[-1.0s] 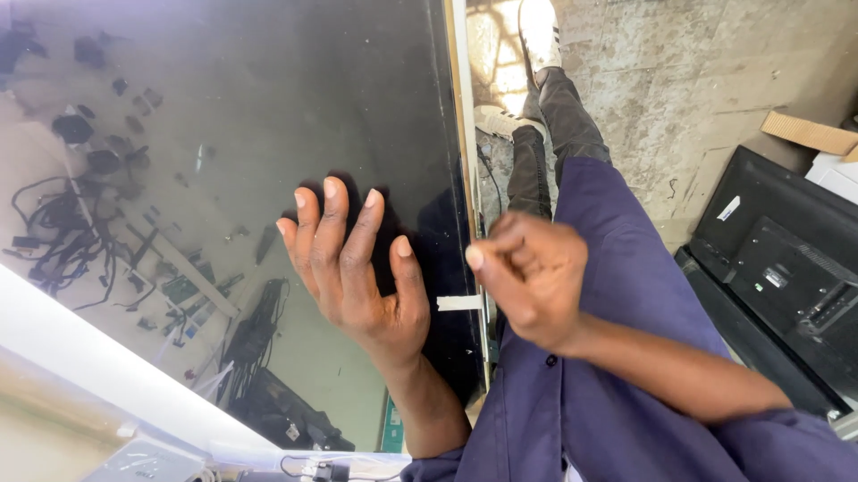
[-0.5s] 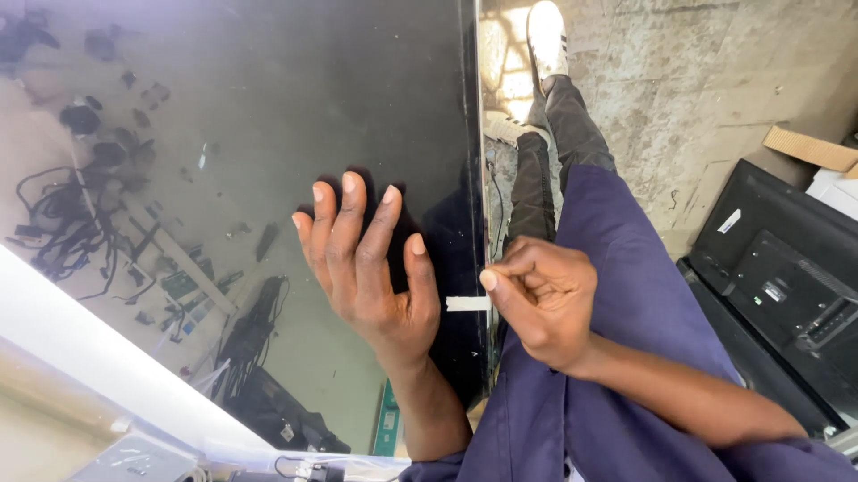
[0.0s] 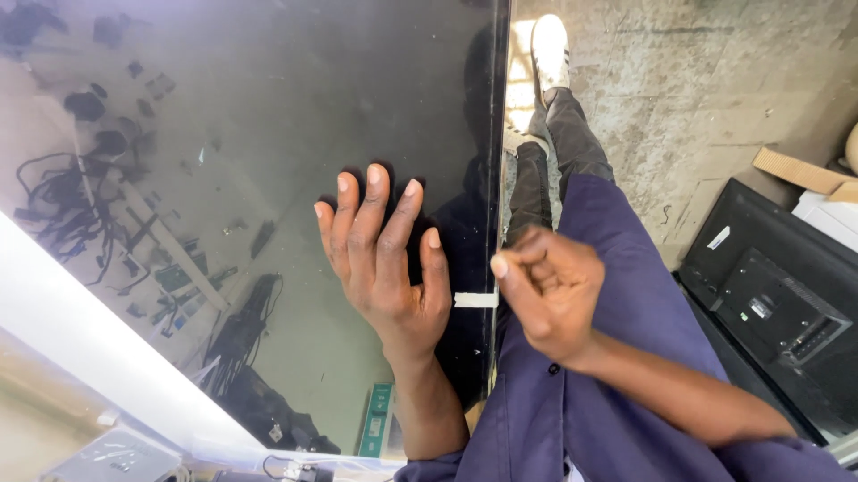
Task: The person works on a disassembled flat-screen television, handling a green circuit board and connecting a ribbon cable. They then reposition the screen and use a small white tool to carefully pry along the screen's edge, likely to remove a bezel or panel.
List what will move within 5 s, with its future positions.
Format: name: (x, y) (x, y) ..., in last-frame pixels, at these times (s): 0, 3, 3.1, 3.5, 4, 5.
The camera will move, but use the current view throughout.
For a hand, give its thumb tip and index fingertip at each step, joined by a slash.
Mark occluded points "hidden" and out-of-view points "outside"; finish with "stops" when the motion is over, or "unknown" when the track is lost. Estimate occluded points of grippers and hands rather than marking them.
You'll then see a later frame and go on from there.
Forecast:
small white pry tool: (497, 257) hidden hidden (677, 117) (512, 254) (505, 250)
left hand: (426, 229)/(413, 189) (412, 255)/(400, 212) (412, 251)/(399, 209) (422, 232)/(412, 186) (428, 226)/(425, 183) (430, 226)/(427, 183)

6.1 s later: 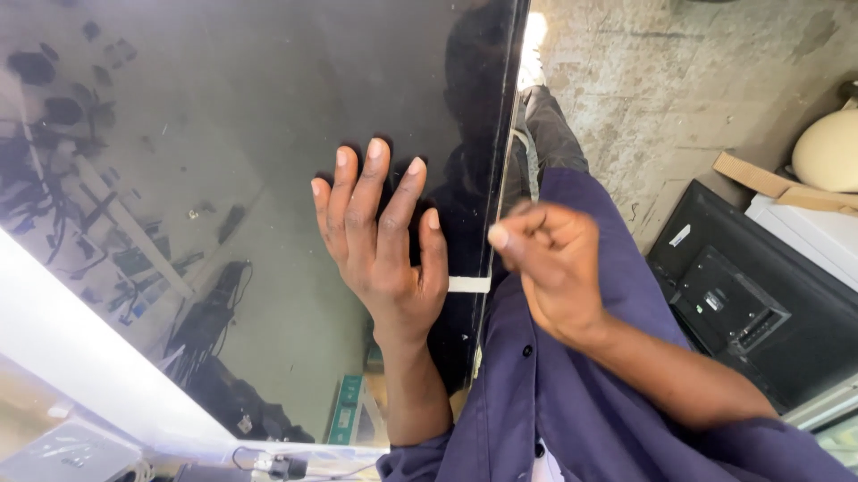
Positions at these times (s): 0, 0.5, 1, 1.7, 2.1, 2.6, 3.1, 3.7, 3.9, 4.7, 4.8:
small white pry tool: hidden (498, 208) (495, 227) (490, 253) (490, 250) (490, 246) (491, 251) (496, 249) stops
right hand: (493, 234)/(503, 242) (497, 211)/(508, 224) (494, 223)/(506, 231) (488, 258)/(498, 265) (492, 218)/(506, 227) (489, 248)/(499, 257) (491, 253)/(499, 261) (496, 253)/(496, 250) stops

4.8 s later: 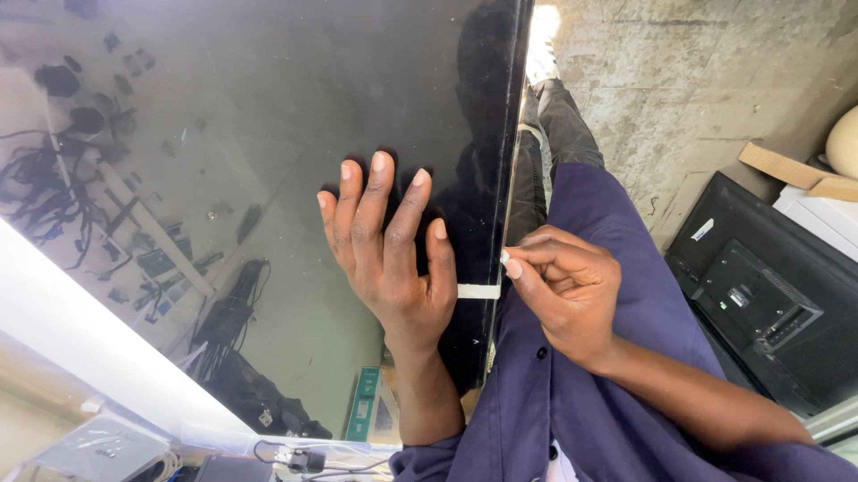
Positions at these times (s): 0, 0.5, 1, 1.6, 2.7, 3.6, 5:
right hand: (508, 260)/(504, 256) (501, 247)/(507, 251) (497, 270)/(507, 278) (496, 263)/(505, 271) (503, 257)/(506, 267) (503, 254)/(507, 265) (502, 265)/(506, 277)

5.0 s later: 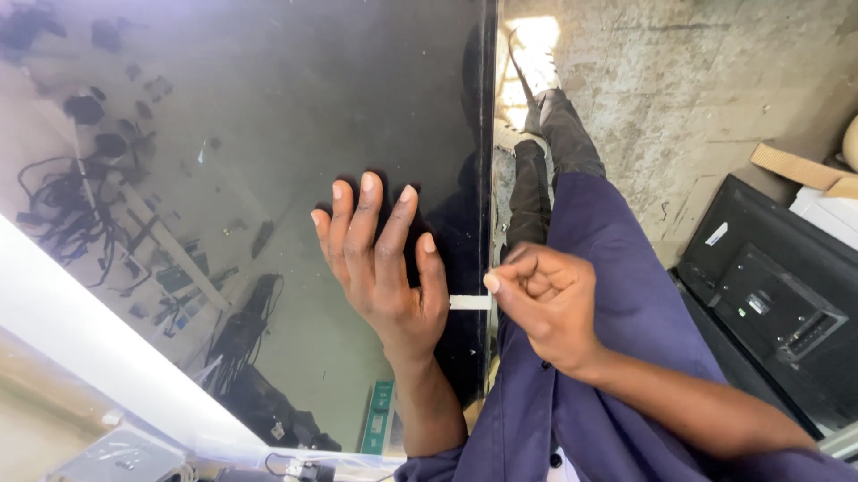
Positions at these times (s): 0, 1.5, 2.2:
right hand: (490, 276)/(494, 288) (490, 272)/(495, 284) (488, 244)/(499, 260)

